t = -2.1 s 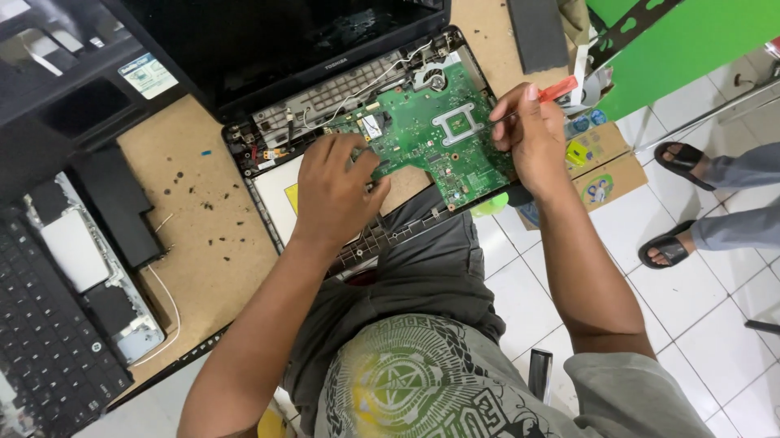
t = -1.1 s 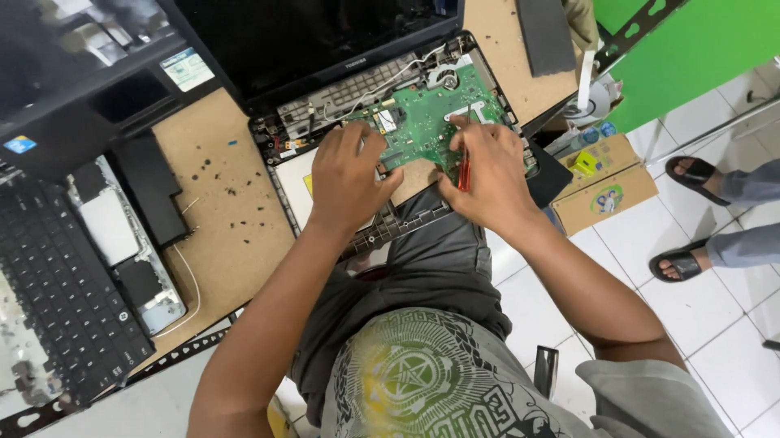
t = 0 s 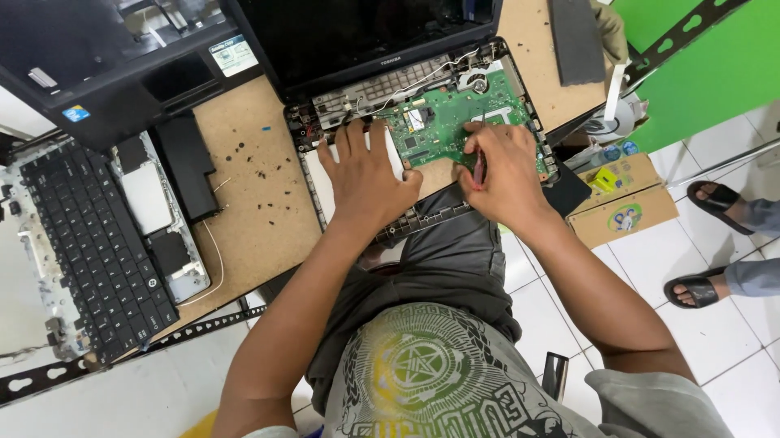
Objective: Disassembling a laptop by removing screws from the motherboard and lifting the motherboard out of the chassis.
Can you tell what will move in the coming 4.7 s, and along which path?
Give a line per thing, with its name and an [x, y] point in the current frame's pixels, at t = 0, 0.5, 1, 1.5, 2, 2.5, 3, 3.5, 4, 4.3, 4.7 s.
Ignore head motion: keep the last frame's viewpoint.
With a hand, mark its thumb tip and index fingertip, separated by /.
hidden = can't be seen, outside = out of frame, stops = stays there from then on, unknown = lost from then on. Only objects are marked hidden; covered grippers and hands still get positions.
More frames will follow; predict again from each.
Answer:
red-handled screwdriver: [479, 167] [480, 168] [479, 168] [478, 169] [477, 170] [450, 159] [448, 157] [452, 157] [454, 178] stops
silver optical drive with yellow label: [327, 183] [327, 183] [327, 183] [327, 183] [327, 183] [328, 179] [264, 215] stops
left hand: [404, 176]/[380, 125] [401, 172]/[381, 125] [399, 170]/[386, 130] [399, 159]/[388, 128] [398, 157]/[381, 133] [397, 156]/[385, 131] [374, 150]/[368, 135] [358, 173]/[354, 160] [389, 184]/[377, 148] [390, 174]/[381, 139] [409, 160]/[414, 125]
right hand: [462, 171]/[470, 153] [462, 170]/[473, 154] [462, 169]/[471, 154] [460, 171]/[472, 155] [460, 167]/[471, 155] [425, 158]/[440, 141] [423, 157]/[440, 141] [432, 169]/[438, 139] [435, 159]/[439, 164] stops

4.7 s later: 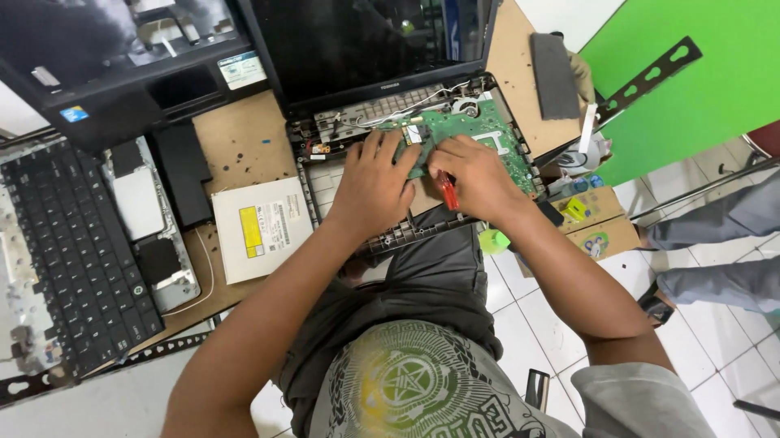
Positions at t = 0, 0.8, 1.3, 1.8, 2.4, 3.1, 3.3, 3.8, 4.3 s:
red-handled screwdriver: [448, 192] [548, 156] [553, 155] [556, 156] [555, 159] [556, 157] [556, 156] [563, 153] [564, 158]
left hand: [409, 179]/[416, 146] [413, 171]/[413, 164] [410, 169]/[409, 164] [411, 175]/[419, 155] [455, 189]/[480, 119] [447, 165]/[483, 139] [447, 172]/[488, 148] [447, 175]/[475, 164] [455, 173]/[468, 170]
right hand: [432, 175]/[439, 179] [527, 148]/[533, 146] [532, 147]/[536, 143] stops

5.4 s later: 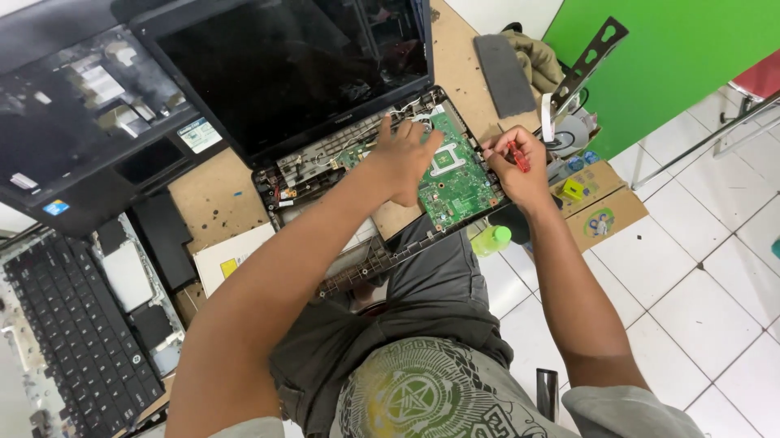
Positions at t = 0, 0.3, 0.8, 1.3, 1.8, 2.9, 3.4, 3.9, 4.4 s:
red-handled screwdriver: [518, 157] [518, 154] [521, 150] [519, 147] [518, 146] [499, 135] [474, 108] [478, 110] [483, 109]
left hand: [402, 189]/[434, 145] [397, 187]/[433, 143] [398, 193]/[430, 146] [403, 197]/[424, 151] [415, 201]/[422, 154] [422, 211]/[420, 156] [419, 212]/[417, 160] [422, 208]/[426, 156] [468, 183]/[449, 129]
right hand: [484, 150]/[495, 149] [485, 151]/[496, 150] [486, 151]/[495, 147] [487, 150]/[494, 145] [486, 150]/[494, 146] [481, 139]/[478, 134] [464, 111]/[466, 107] stops

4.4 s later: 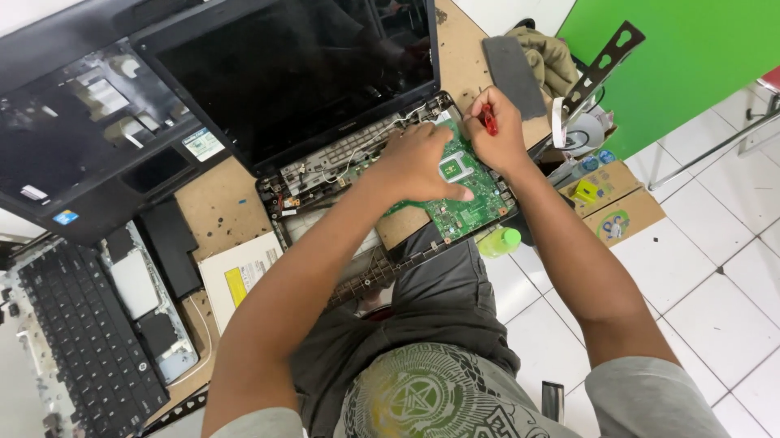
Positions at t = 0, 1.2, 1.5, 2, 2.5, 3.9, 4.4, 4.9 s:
green motherboard: [431, 173] [425, 178] [428, 178] [425, 177] [424, 177] [419, 179] stops
left hand: [471, 197]/[452, 140] [461, 235]/[436, 213] [432, 213]/[418, 217] [445, 216]/[443, 206] [436, 214]/[436, 209] [416, 208]/[434, 202] [416, 208]/[430, 200] [421, 207]/[427, 199]

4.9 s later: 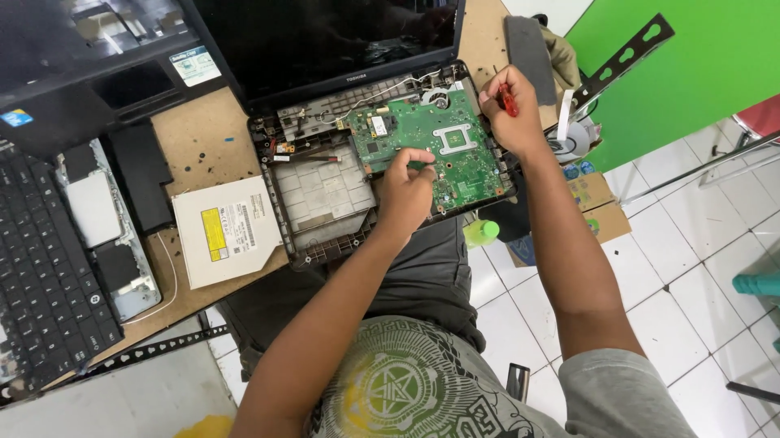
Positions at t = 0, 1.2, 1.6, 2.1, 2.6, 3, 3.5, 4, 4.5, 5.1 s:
left hand: [429, 170]/[436, 162] [445, 173]/[441, 171] [440, 178]/[439, 162] [443, 173]/[427, 172] [434, 171]/[419, 167] [422, 156]/[415, 182] [423, 157]/[416, 181] [429, 160]/[422, 175] [429, 161]/[415, 177] [428, 158]/[415, 176]

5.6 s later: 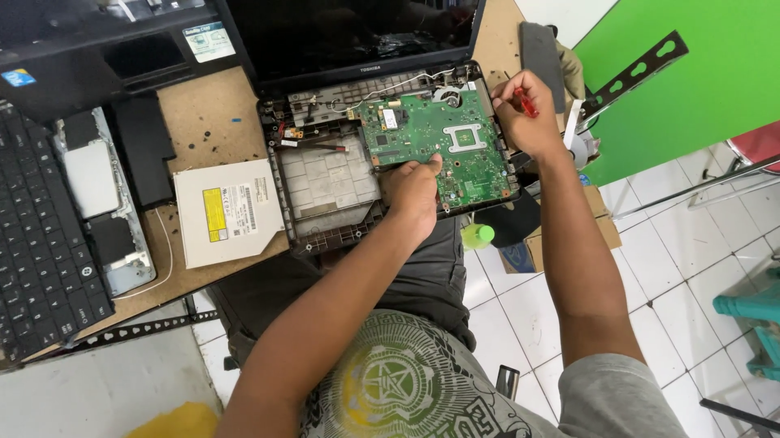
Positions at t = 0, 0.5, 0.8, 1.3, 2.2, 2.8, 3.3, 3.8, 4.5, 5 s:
red-handled screwdriver: [525, 102] [510, 73] [509, 69] [510, 70] [512, 80] [517, 86] [533, 100] [544, 168] [530, 156] [521, 158]
left hand: [440, 159]/[424, 176] [438, 156]/[430, 176] [441, 162]/[431, 172] [442, 162]/[427, 173] [445, 157]/[443, 161] [453, 161]/[423, 159] [452, 164]/[419, 162] [453, 157]/[414, 159] [446, 166]/[427, 156] [425, 178]/[446, 122]
right hand: [496, 101]/[506, 101] [491, 77]/[494, 77] [489, 81]/[494, 75] [493, 85]/[495, 71] [493, 86]/[498, 76] [490, 83]/[501, 82] [514, 80]/[516, 89] [519, 149]/[533, 165] [513, 140]/[528, 151] [507, 147]/[521, 157]

